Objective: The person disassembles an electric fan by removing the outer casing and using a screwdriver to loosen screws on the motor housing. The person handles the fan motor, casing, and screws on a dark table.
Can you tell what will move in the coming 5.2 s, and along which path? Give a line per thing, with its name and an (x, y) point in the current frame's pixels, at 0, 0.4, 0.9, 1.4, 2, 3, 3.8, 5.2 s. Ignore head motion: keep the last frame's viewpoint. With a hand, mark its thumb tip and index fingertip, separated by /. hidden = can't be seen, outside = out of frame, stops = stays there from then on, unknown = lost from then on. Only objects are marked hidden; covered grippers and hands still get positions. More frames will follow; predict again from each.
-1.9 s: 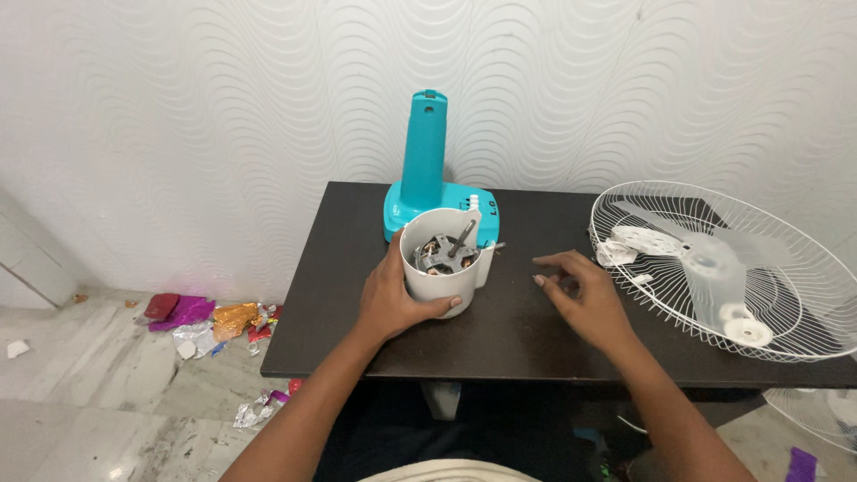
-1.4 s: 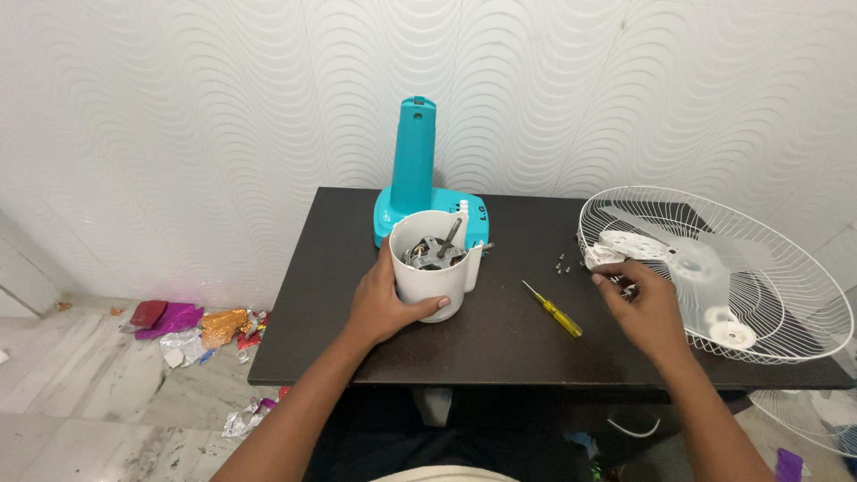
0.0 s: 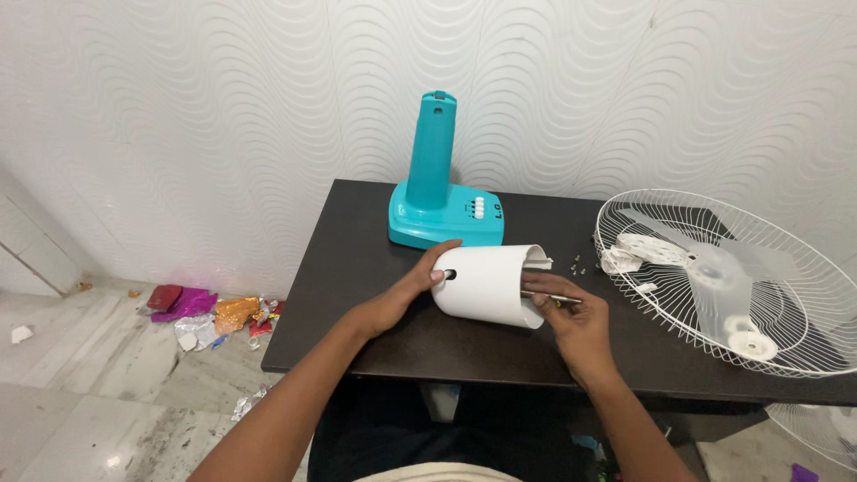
white cylindrical motor casing: (489, 284) (492, 285) (498, 301) (499, 291) (495, 286) (449, 276) (436, 261) (610, 225)
grey metal fan motor: (528, 291) (545, 291) (557, 291) (553, 290) (549, 287) (516, 281) (520, 276) (501, 260)
left hand: (443, 272)/(455, 242) (456, 273)/(460, 238) (466, 315)/(474, 258) (469, 311)/(470, 254) (471, 304)/(469, 252) (420, 305)/(430, 245) (425, 300)/(462, 230) (592, 278)/(628, 223)
right hand: (532, 295)/(525, 285) (536, 289)/(532, 286) (545, 294)/(544, 289) (551, 286)/(548, 285) (554, 277)/(550, 283) (562, 274)/(556, 278) (569, 273)/(562, 279) (586, 286)/(596, 272)

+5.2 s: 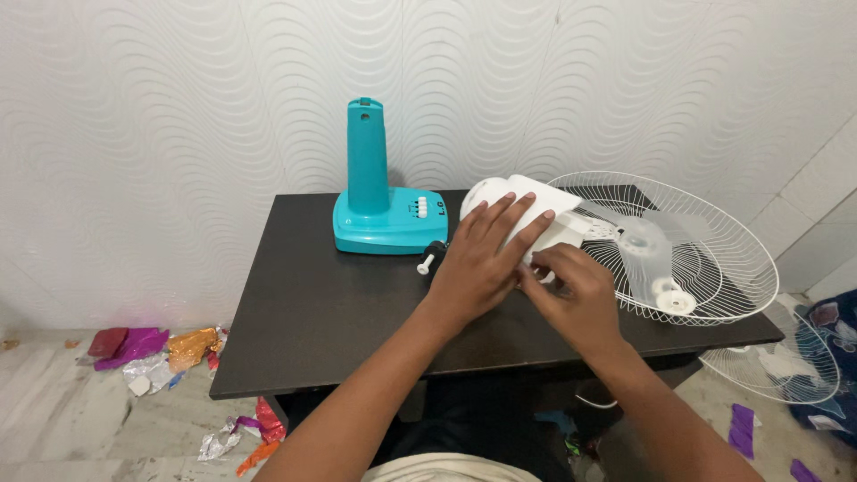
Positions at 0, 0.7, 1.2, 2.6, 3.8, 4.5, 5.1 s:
white cylindrical motor casing: (525, 214) (665, 218) (651, 218) stops
grey metal fan motor: (442, 258) (466, 270) (464, 271) (450, 300) (380, 294) (389, 277) (401, 278)
round white vented motor plate: (597, 229) (597, 229) (576, 231) (490, 268) (435, 272) (448, 264) (426, 274)
left hand: (527, 266)/(549, 211) (453, 302)/(457, 248) (447, 293)/(440, 242) (458, 331)/(454, 273) (375, 282)/(378, 265) (350, 228)/(371, 257) (403, 311)/(397, 252)
right hand: (522, 274)/(530, 260) (644, 256)/(665, 250) (591, 259)/(586, 236) (521, 276)/(515, 257) (437, 269)/(445, 258) (467, 277)/(458, 251) (440, 283)/(433, 261)

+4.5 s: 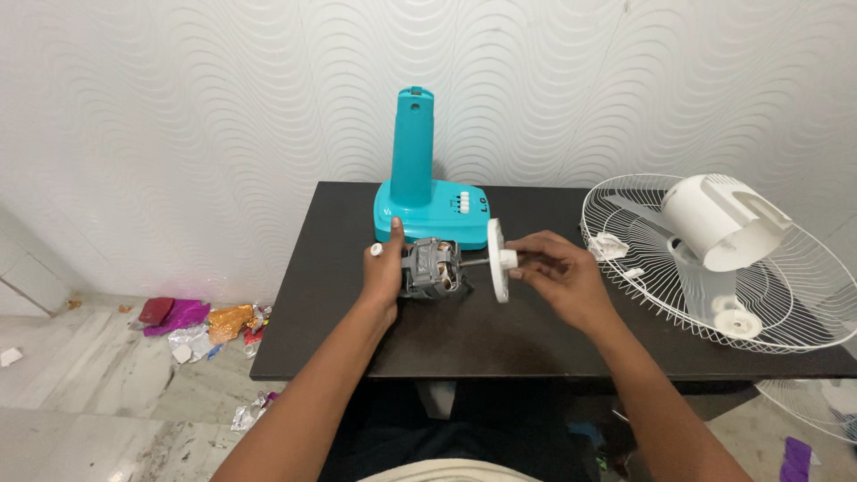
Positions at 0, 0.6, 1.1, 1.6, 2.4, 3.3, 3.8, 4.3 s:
grey metal fan motor: (431, 269) (445, 271) (446, 255) (449, 257) (448, 258) (446, 258) (440, 264) (449, 271)
round white vented motor plate: (498, 260) (476, 269) (480, 246) (476, 247) (475, 249) (475, 245) (477, 262) (482, 282)
left hand: (396, 217)/(413, 247) (446, 304)/(442, 244) (448, 292)/(445, 245) (444, 281)/(379, 210) (448, 296)/(437, 230) (448, 296)/(438, 232) (442, 293)/(431, 242) (435, 292)/(443, 241)
right hand: (514, 274)/(507, 247) (486, 279)/(480, 256) (485, 245)/(482, 228) (483, 250)/(482, 234) (481, 253)/(478, 227) (562, 262)/(563, 257) (523, 263)/(520, 256) (518, 266)/(507, 267)

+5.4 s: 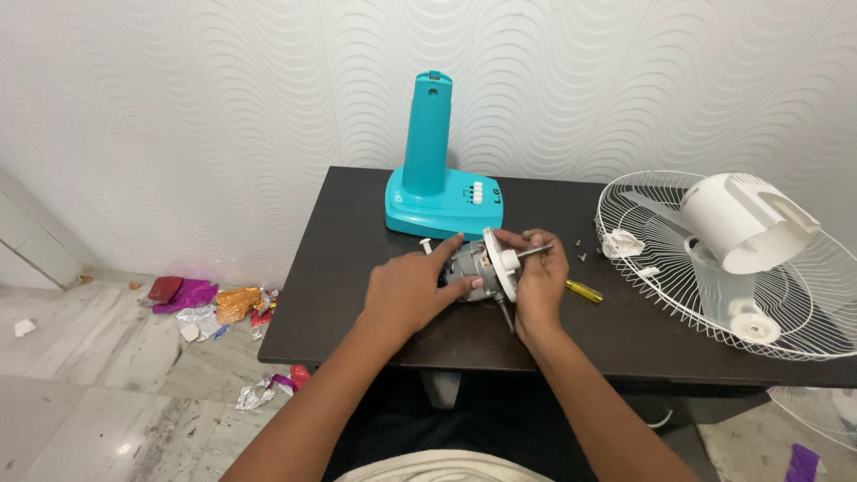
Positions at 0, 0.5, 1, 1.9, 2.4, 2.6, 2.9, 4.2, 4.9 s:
grey metal fan motor: (473, 272) (477, 277) (477, 250) stops
round white vented motor plate: (501, 264) (500, 269) (500, 248) (486, 248) stops
left hand: (473, 288)/(454, 246) (491, 310)/(509, 252) (514, 290)/(470, 186) (510, 286)/(434, 188) (509, 284)/(443, 188) (509, 285)/(444, 190) (509, 284)/(445, 189) (508, 293)/(449, 192) (506, 289)/(468, 212)
right hand: (535, 233)/(523, 236) (535, 238)/(521, 242) (537, 204)/(529, 215) (551, 210)/(539, 201) (485, 260)/(499, 235) (486, 258)/(503, 235) stops

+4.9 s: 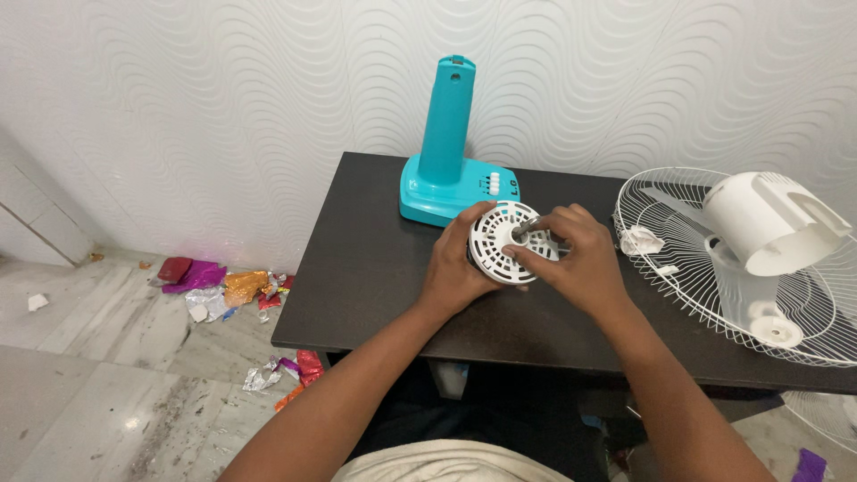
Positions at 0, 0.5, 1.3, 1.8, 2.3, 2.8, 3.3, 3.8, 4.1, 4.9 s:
small metal screw: hidden hidden hidden hidden (588, 224) (561, 226) (545, 223) (526, 231) stops
left hand: (528, 285)/(493, 204) (528, 286)/(498, 217) (528, 284)/(500, 219) (527, 277)/(499, 217) (526, 278)/(497, 220) (525, 278)/(497, 224) (526, 279)/(497, 224) (518, 287)/(509, 240) (519, 285)/(511, 240) (518, 281)/(494, 236)
right hand: (508, 257)/(526, 236) (509, 253)/(528, 233) (503, 250)/(527, 230) (589, 230)/(578, 229) (589, 214)/(581, 201) (567, 226)/(570, 222) (550, 231)/(545, 217) (537, 239)/(533, 227) (537, 244)/(531, 231) (531, 236)/(525, 225)

